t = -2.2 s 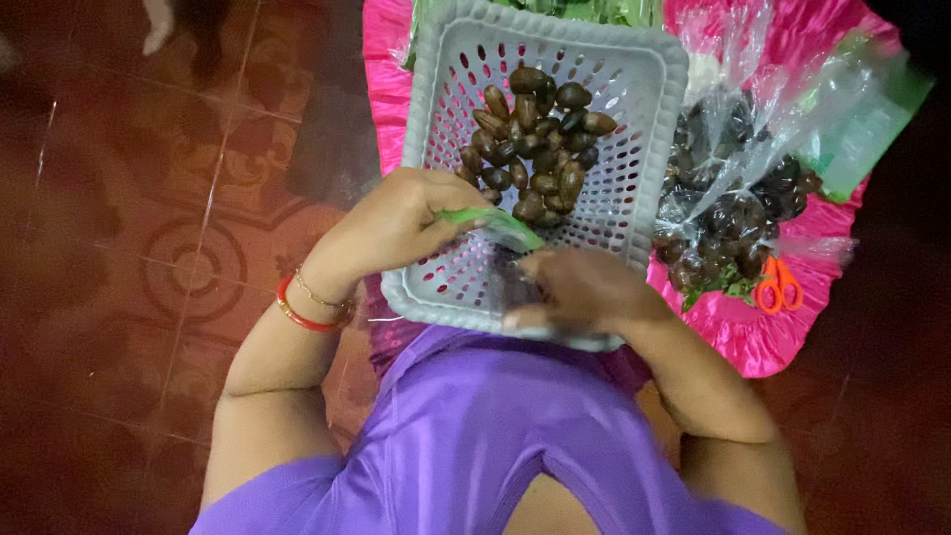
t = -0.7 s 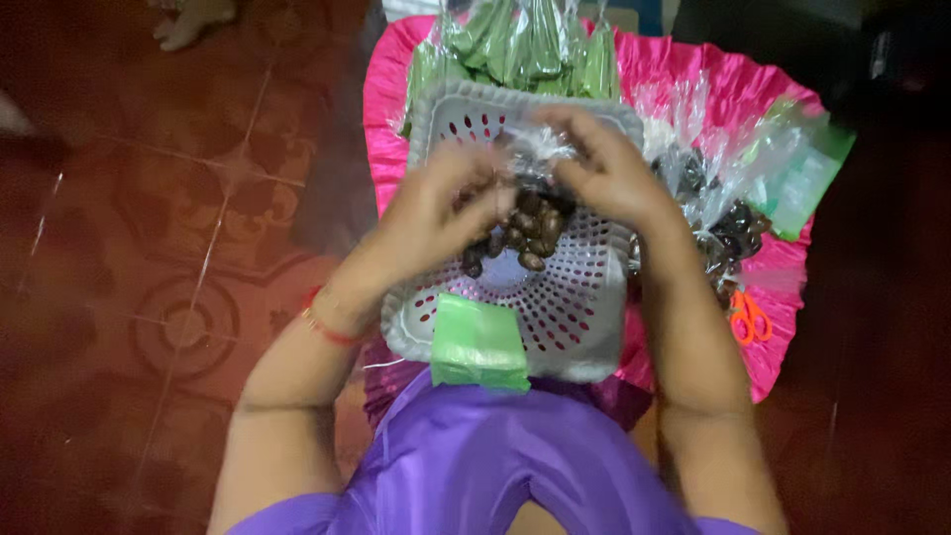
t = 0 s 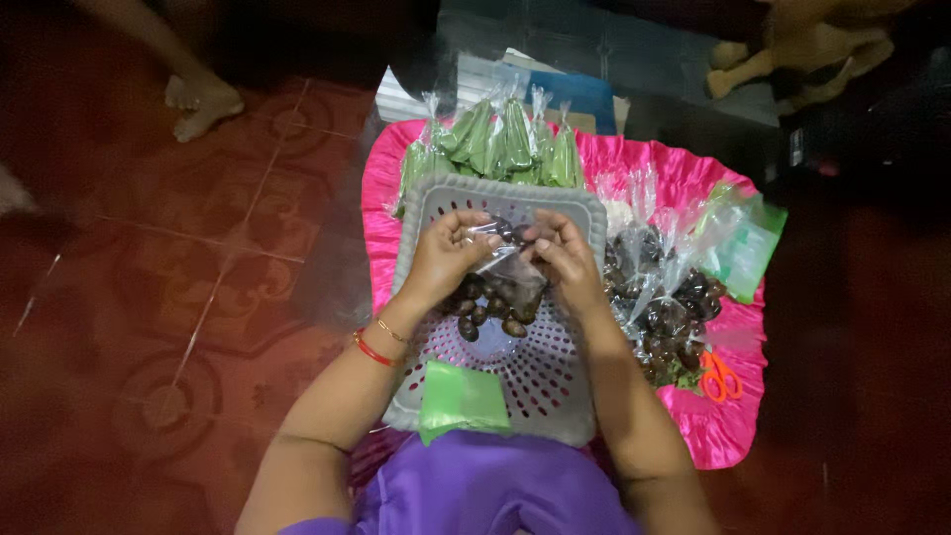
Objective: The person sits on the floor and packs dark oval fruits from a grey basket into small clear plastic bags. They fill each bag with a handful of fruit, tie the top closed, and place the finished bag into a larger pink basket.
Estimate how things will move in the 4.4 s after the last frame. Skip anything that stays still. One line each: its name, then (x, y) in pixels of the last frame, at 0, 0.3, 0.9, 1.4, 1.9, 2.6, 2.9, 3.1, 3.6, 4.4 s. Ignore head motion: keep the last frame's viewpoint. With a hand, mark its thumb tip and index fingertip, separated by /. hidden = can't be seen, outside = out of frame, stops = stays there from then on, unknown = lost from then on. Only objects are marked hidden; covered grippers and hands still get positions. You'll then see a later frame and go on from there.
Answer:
small clear plastic bag: (507, 260) (495, 248) (496, 238) (497, 251) (491, 246) (481, 278) (455, 259) (464, 262) (475, 256) (489, 255)
left hand: (494, 241)/(488, 220) (476, 226)/(470, 219) (432, 206)/(427, 205) (429, 207)/(424, 205) (430, 209)/(426, 205) (435, 207)/(444, 208) (421, 200)/(427, 199) (432, 198)/(437, 202) (457, 217)/(447, 195) (448, 208)/(402, 169)
right hand: (544, 239)/(537, 215) (536, 246)/(511, 260) (561, 243)/(552, 236) (541, 250)/(535, 233) (542, 251)/(536, 239) (529, 279)/(501, 254) (526, 313)/(490, 261) (460, 363)/(489, 277) (456, 329)/(485, 298) (531, 265)/(538, 282)

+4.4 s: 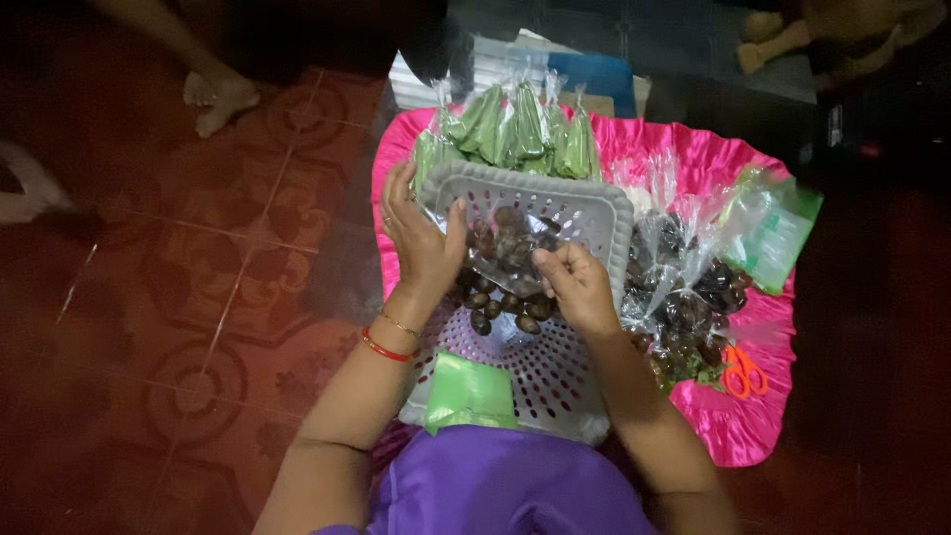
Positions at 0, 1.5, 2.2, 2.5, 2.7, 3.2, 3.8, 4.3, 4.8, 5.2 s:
small clear plastic bag: (498, 250) (535, 250) (533, 242) (543, 239) (533, 238) (544, 225) (535, 208) (523, 225) (527, 235) (519, 236)
handful of dark oval fruits: hidden hidden hidden hidden hidden hidden hidden hidden (577, 227) (531, 245)
left hand: (455, 203)/(406, 166) (546, 272)/(534, 253) (535, 264)/(525, 256) (535, 263)/(533, 257) (506, 228)/(505, 226) (520, 235)/(517, 220) (503, 227)/(532, 203) (495, 231)/(509, 217) (508, 245)/(525, 219) (521, 250)/(536, 218)
right hand: (542, 258)/(550, 275) (546, 254)/(543, 265) (547, 253)/(547, 255) (549, 252)/(550, 261) (545, 251)/(556, 259) (536, 256)/(538, 245) (555, 215)/(550, 192) (544, 260)/(559, 252) (572, 247)/(585, 210) (530, 261)/(526, 230)

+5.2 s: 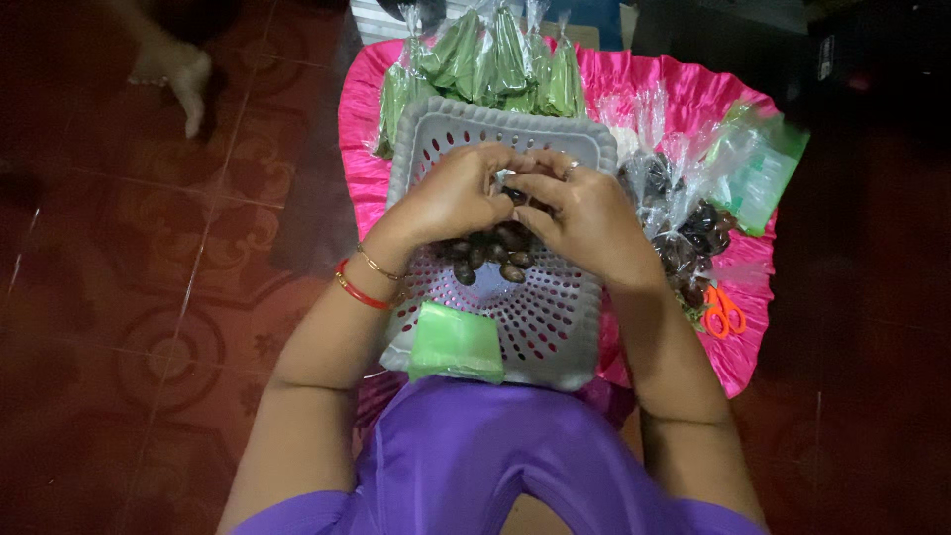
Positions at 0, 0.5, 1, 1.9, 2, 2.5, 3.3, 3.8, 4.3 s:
small clear plastic bag: (505, 186) (507, 192) (470, 220) (494, 206) (493, 206) (496, 212) (485, 214) (463, 205) (452, 200)
handful of dark oval fruits: (519, 195) (513, 198) (485, 218) (483, 214) (483, 216) (481, 226) (485, 220) (463, 198) (455, 196)
left hand: (507, 201)/(523, 166) (518, 174)/(534, 150) (506, 164)/(528, 155) (504, 179)/(501, 181) (508, 181)/(506, 183) (510, 180)/(509, 186) (468, 207)/(467, 205) (444, 197)/(476, 174) (454, 155)/(429, 178)
right hand: (518, 213)/(513, 178) (514, 215)/(519, 176) (500, 232)/(497, 200) (511, 207)/(510, 186) (506, 214)/(507, 199) (500, 231)/(495, 214) (514, 244)/(503, 225) (498, 166)/(493, 154) (501, 157)/(505, 147)

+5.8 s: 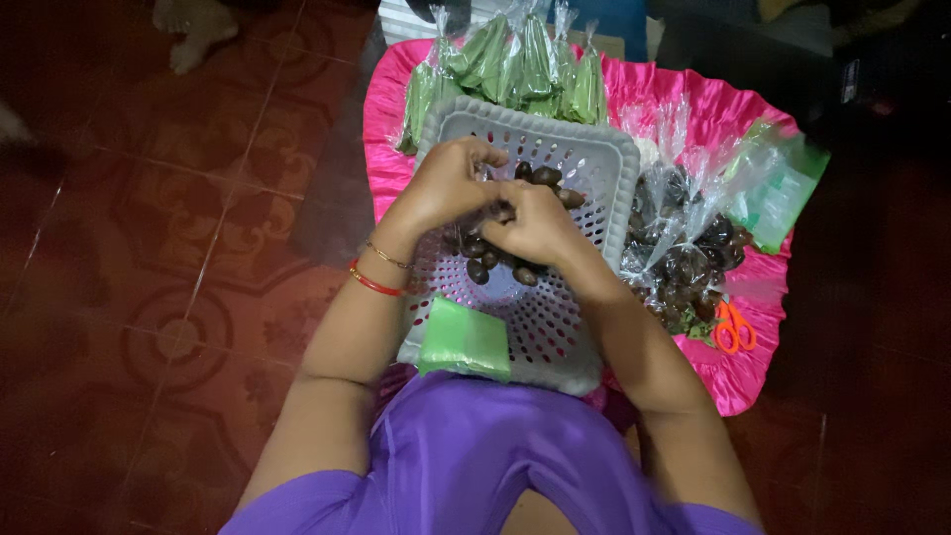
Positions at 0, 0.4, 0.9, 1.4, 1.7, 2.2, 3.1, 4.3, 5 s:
small clear plastic bag: (473, 211) (486, 206) (539, 209) (551, 201) (554, 217) (566, 192) (549, 173) (512, 137) (559, 166)
handful of dark oval fruits: hidden hidden (528, 225) (527, 216) (525, 237) (550, 191) (529, 171) (482, 135) (519, 157)
left hand: (500, 191)/(499, 157) (501, 175)/(513, 151) (539, 193)/(544, 217) (541, 184)/(541, 199) (551, 194)/(551, 196) (544, 194)/(555, 190) (526, 161)/(540, 172) (488, 126)/(501, 139) (518, 154)/(535, 150)
right hand: (491, 223)/(493, 205) (488, 212)/(489, 201) (544, 194)/(540, 190) (542, 235)/(540, 213) (545, 228)/(546, 215) (573, 207)/(570, 201) (546, 193)/(540, 168) (455, 245)/(451, 241) (618, 189)/(627, 169)

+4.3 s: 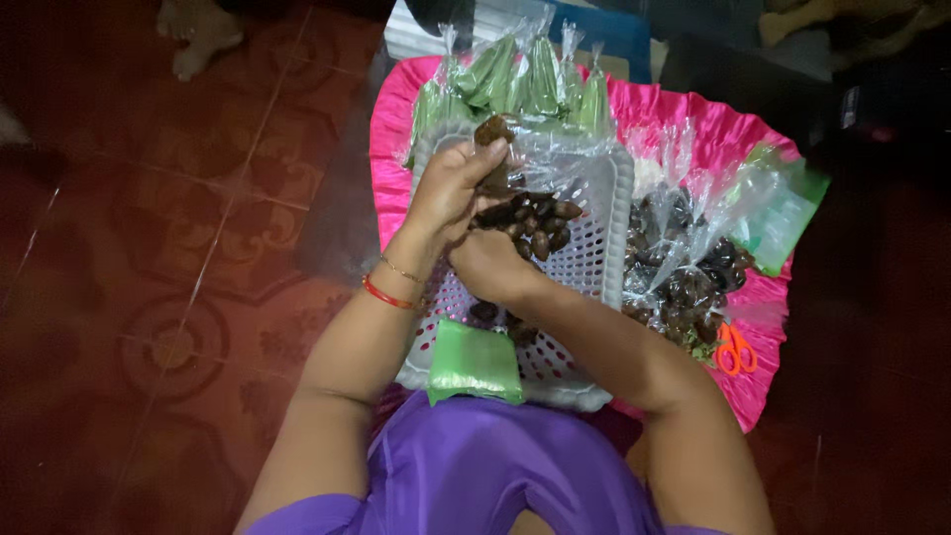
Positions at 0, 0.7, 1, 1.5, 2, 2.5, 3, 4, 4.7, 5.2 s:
small clear plastic bag: (523, 155) (569, 184) (563, 197) (558, 205) (555, 206) (565, 203) (548, 230) (556, 233) (550, 224) (546, 228)
handful of dark oval fruits: (493, 152) (529, 174) (537, 185) (542, 197) (547, 203) (533, 205) (538, 264) (536, 261) (525, 261) (525, 256)
left hand: (499, 143)/(512, 156) (529, 172)/(545, 167) (537, 188)/(554, 176) (545, 198)/(561, 188) (558, 209)/(567, 193) (545, 202)/(549, 188) (568, 246)/(586, 250) (562, 236)/(579, 242) (559, 217)/(553, 249) (564, 228)/(573, 239)
right hand: (460, 258)/(456, 253) (626, 209)/(637, 189) (603, 219)/(604, 199) (589, 225)/(592, 210) (569, 223)/(569, 215) (620, 184)/(626, 189) (566, 175)/(559, 164) (584, 179)/(614, 166) (640, 127)/(620, 145) (566, 169)/(559, 160)

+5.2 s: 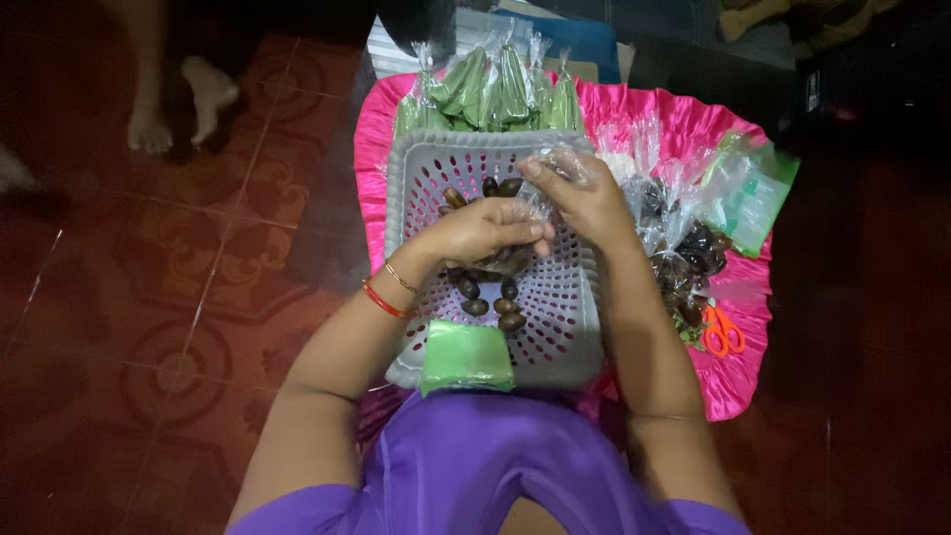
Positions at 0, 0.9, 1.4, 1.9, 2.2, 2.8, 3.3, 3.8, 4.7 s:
small clear plastic bag: (520, 230) (511, 208) (513, 220) (495, 251) (503, 239) (557, 190) (513, 197) (523, 216) (509, 233)
handful of dark oval fruits: (502, 259) (481, 255) (483, 264) (486, 263) (490, 245) (560, 193) (540, 208) (520, 223) (508, 243)
left hand: (537, 229)/(548, 239) (508, 201)/(500, 226) (513, 220)/(508, 240) (518, 228)/(509, 239) (510, 213)/(512, 209) (533, 152)/(539, 152) (524, 160)/(512, 157) (526, 197)/(529, 191) (513, 209)/(513, 206)
right hand: (532, 173)/(526, 165) (652, 124)/(649, 120) (590, 156)/(601, 147) (535, 230)/(536, 215) (543, 226)/(551, 212) (534, 176)/(529, 186) (514, 192)/(526, 196) (545, 176)/(543, 193) (524, 214)/(524, 214)

